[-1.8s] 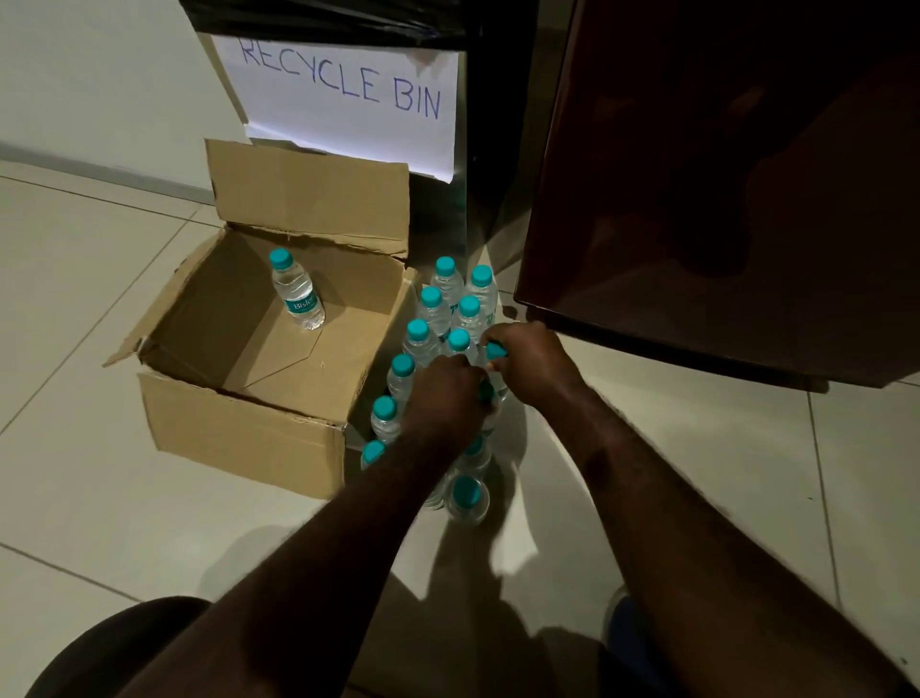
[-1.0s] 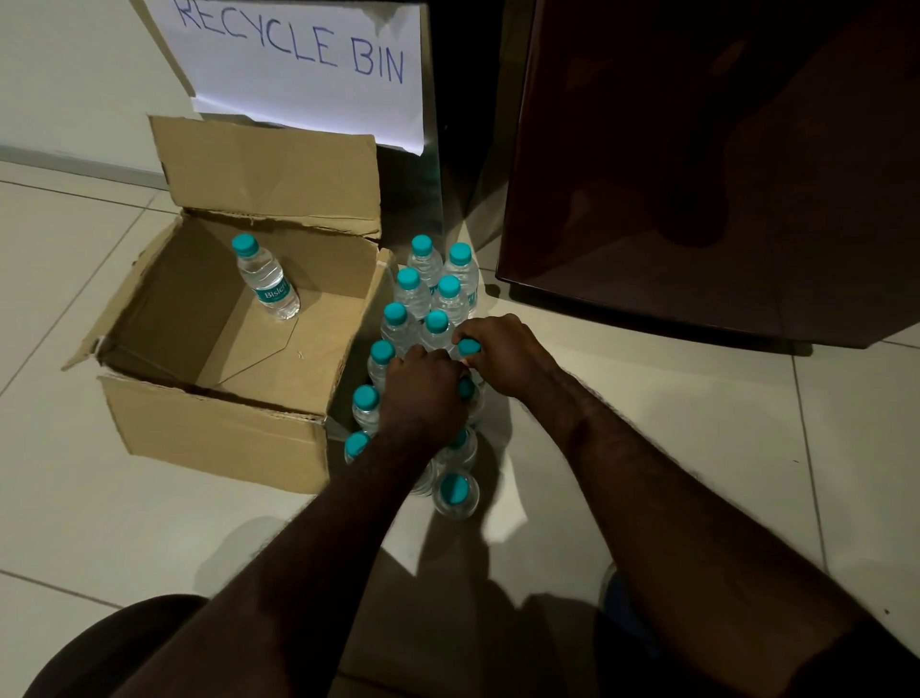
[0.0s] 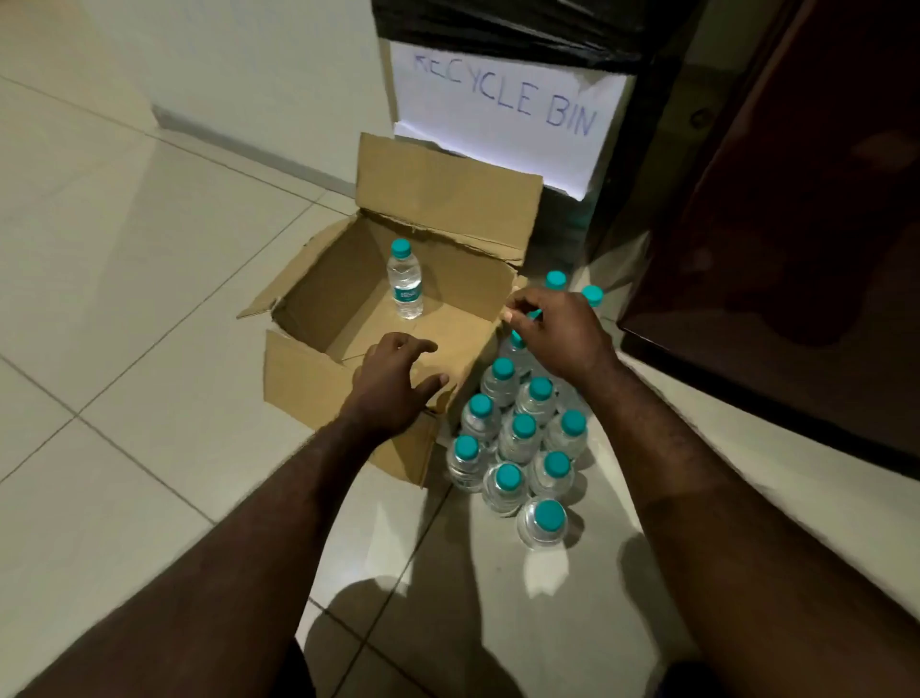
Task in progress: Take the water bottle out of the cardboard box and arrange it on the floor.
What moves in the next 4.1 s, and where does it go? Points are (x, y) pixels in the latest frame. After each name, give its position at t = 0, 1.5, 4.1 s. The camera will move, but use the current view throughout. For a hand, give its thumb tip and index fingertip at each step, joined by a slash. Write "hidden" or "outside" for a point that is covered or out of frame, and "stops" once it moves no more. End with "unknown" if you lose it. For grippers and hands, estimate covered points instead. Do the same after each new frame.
small water bottle with teal cap: (405, 279) (406, 297) (581, 525)
left hand: (446, 374)/(438, 346) (373, 375)/(357, 342) (402, 597)/(382, 499)
right hand: (507, 312)/(505, 304) (419, 304)/(407, 269) (593, 529)/(582, 510)

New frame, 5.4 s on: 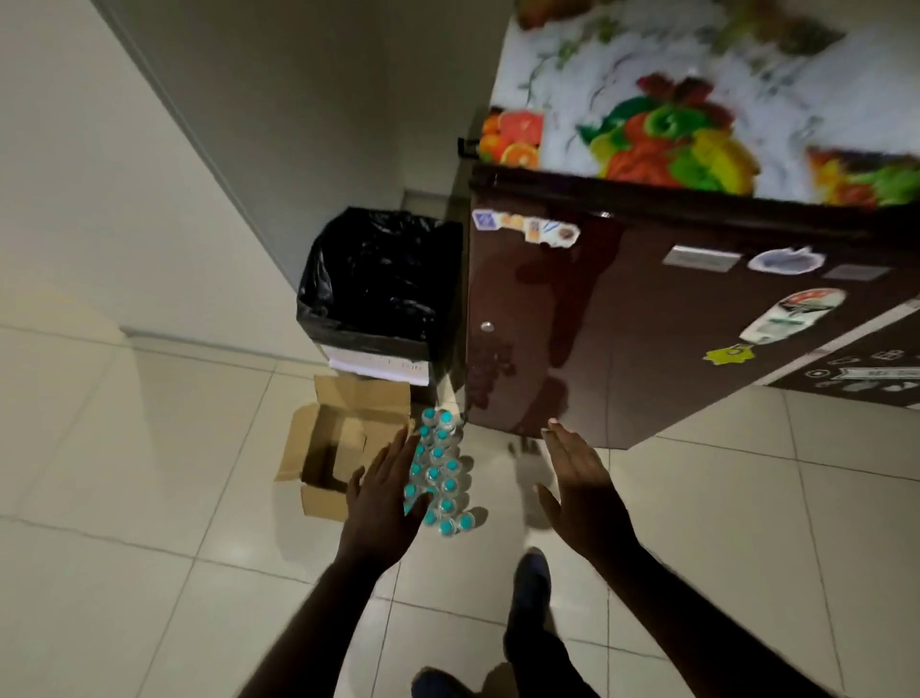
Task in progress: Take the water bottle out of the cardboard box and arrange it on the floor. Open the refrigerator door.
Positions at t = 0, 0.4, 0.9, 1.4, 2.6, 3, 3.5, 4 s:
maroon refrigerator door: (632, 309) (632, 309) (632, 309) (632, 309) (666, 358) (676, 425) (692, 488) (815, 569)
left hand: (436, 492)/(416, 431) (468, 403)/(446, 330) (555, 265)/(554, 167) (551, 266)/(543, 181) (543, 317)/(569, 246) (597, 460)/(620, 358) (585, 566)/(618, 504) (528, 492)/(552, 411)
right hand: (540, 492)/(548, 442) (605, 411)/(625, 352) (679, 266)/(711, 202) (668, 277)/(706, 210) (701, 264)/(728, 253) (719, 321)/(760, 313) (782, 403)/(825, 404) (869, 485)/outside

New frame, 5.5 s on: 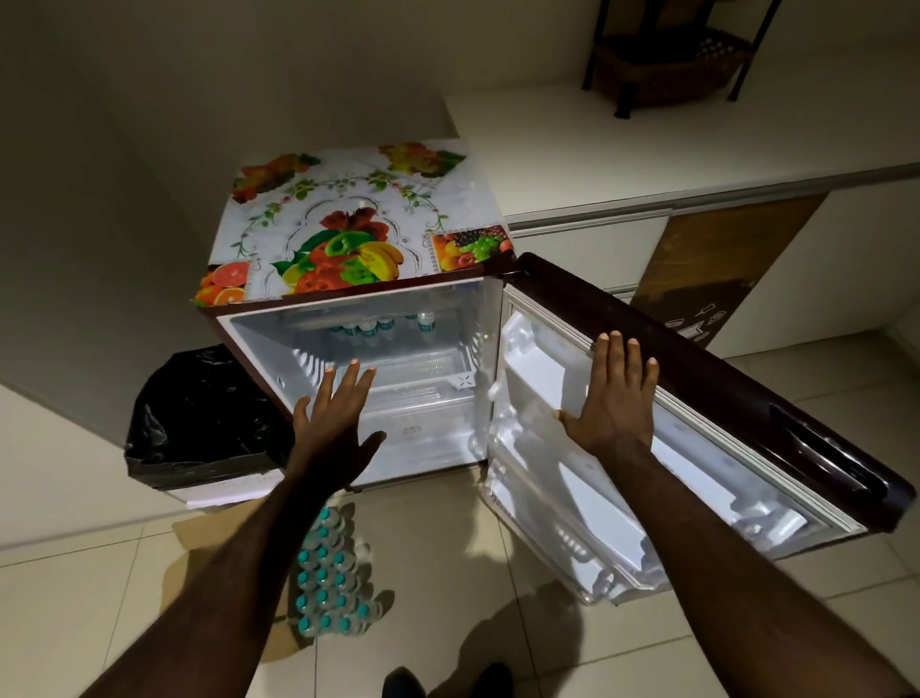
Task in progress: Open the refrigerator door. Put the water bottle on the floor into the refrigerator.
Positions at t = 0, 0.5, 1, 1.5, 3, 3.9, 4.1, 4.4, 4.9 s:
maroon refrigerator door: (647, 453) (665, 448) (657, 431) (622, 412) (453, 348) hidden hidden hidden hidden
left hand: (381, 434)/(367, 369) (386, 422)/(369, 359) (377, 400)/(358, 337) (319, 341)/(293, 283) (296, 341)/(262, 294) (308, 411)/(282, 403) stops
right hand: (555, 410)/(607, 339) (565, 402)/(618, 329) (579, 393)/(624, 322) (569, 389)/(622, 323) (374, 419)/(374, 385) (356, 378)/(357, 356) (356, 368)/(358, 348) (355, 364)/(356, 346) (409, 323)/(416, 302)

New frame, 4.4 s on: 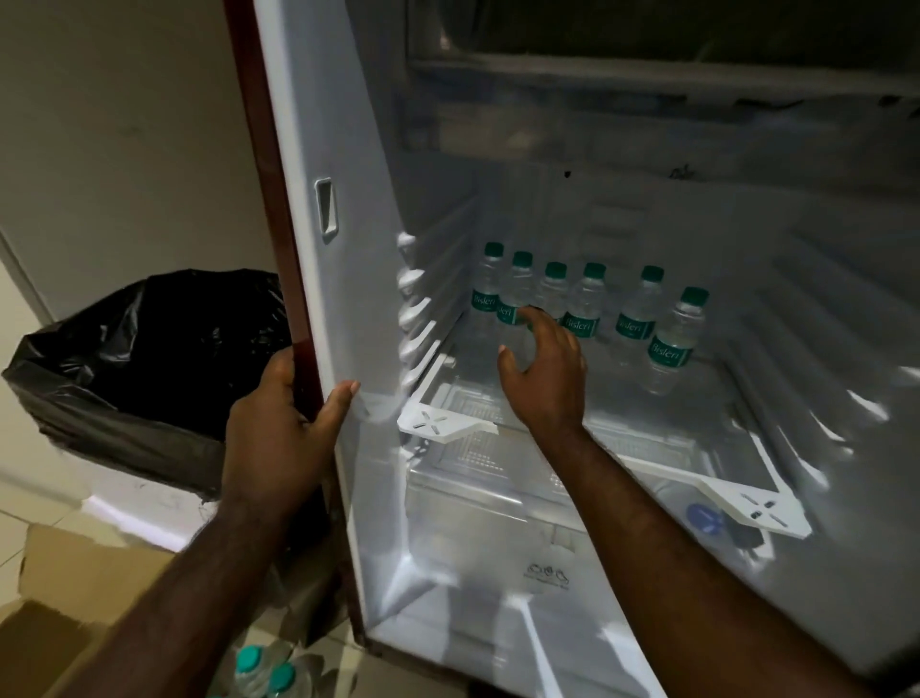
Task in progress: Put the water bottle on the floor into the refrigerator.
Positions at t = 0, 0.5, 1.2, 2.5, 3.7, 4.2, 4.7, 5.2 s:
small Bisleri water bottle: (673, 341) (656, 342) (633, 342) (441, 354) stops
small Bisleri water bottle: (638, 314) (638, 314) (638, 314) (638, 314) (639, 320) (537, 344) (487, 364) (485, 361)
right hand: (508, 349)/(525, 309) (652, 318)/(692, 273) (654, 309)/(647, 279) (432, 306)/(440, 279) (658, 288)/(664, 263) (547, 294)/(555, 275) (485, 310)/(494, 287) (477, 312)/(493, 287)

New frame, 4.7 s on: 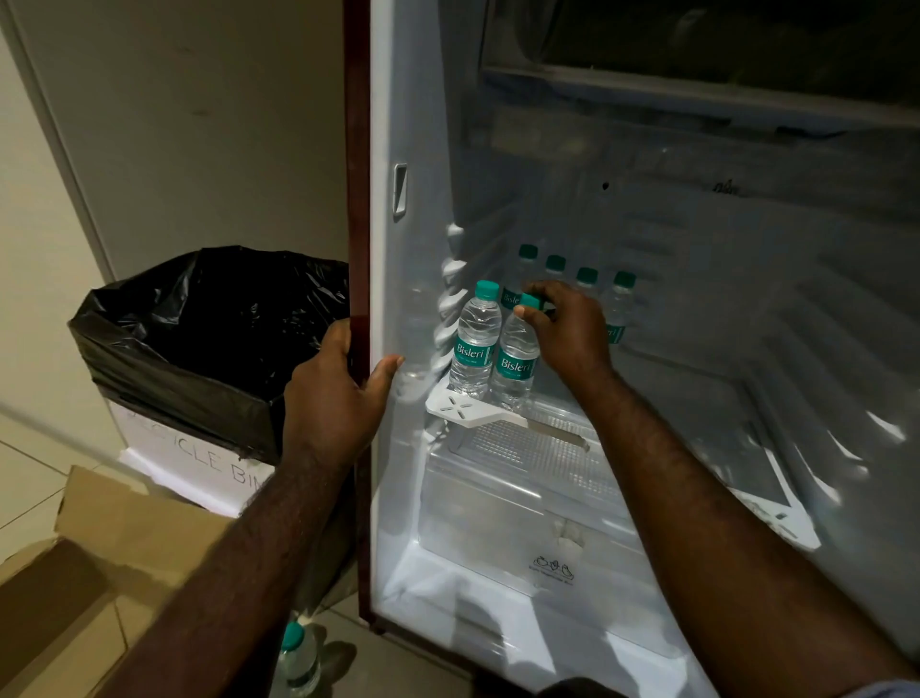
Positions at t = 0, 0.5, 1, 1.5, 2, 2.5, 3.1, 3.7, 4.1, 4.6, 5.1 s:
small Bisleri water bottle: (615, 314) (615, 314) (615, 314) (614, 318) (609, 328) (563, 366) stops
small Bisleri water bottle: (585, 281) (585, 281) (585, 281) (585, 281) (585, 281) (585, 281) (585, 281) (608, 309) (621, 350) (619, 378) (613, 379)
left hand: (395, 353)/(363, 326) (396, 354)/(364, 323) (396, 354)/(367, 324) (399, 355)/(364, 321) (397, 354)/(364, 321) (395, 355)/(363, 325) (396, 361)/(365, 326) (353, 363)/(318, 326) (378, 357)/(350, 329) (399, 359)/(370, 334) (401, 361)/(367, 332)
right hand: (521, 304)/(531, 284) (514, 305)/(530, 284) (624, 291)/(639, 261) (617, 281)/(631, 278) (641, 277)/(639, 266) (571, 316)/(582, 295) (622, 274)/(625, 263) (578, 280)/(587, 273) (599, 311)/(608, 299) (604, 329)/(610, 317) (599, 335)/(612, 313)

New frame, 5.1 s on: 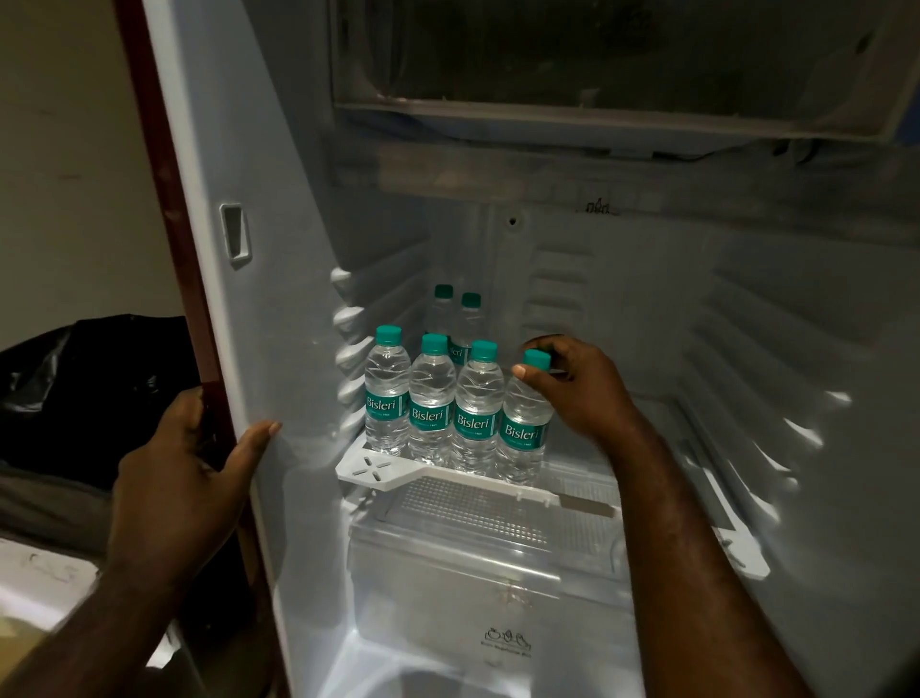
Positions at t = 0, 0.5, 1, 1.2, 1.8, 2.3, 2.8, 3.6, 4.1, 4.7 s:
small Bisleri water bottle: (467, 325) (467, 325) (468, 331) (478, 331) (569, 377) (583, 446) (568, 445) (558, 440) stops
right hand: (510, 370)/(523, 346) (502, 280)/(508, 270) (477, 314)/(466, 296) (494, 313)/(481, 298) (607, 323)/(570, 317) (618, 382)/(590, 372) (606, 382)/(577, 370) (560, 317)/(553, 287) (462, 295)/(448, 266) (432, 304)/(439, 282)

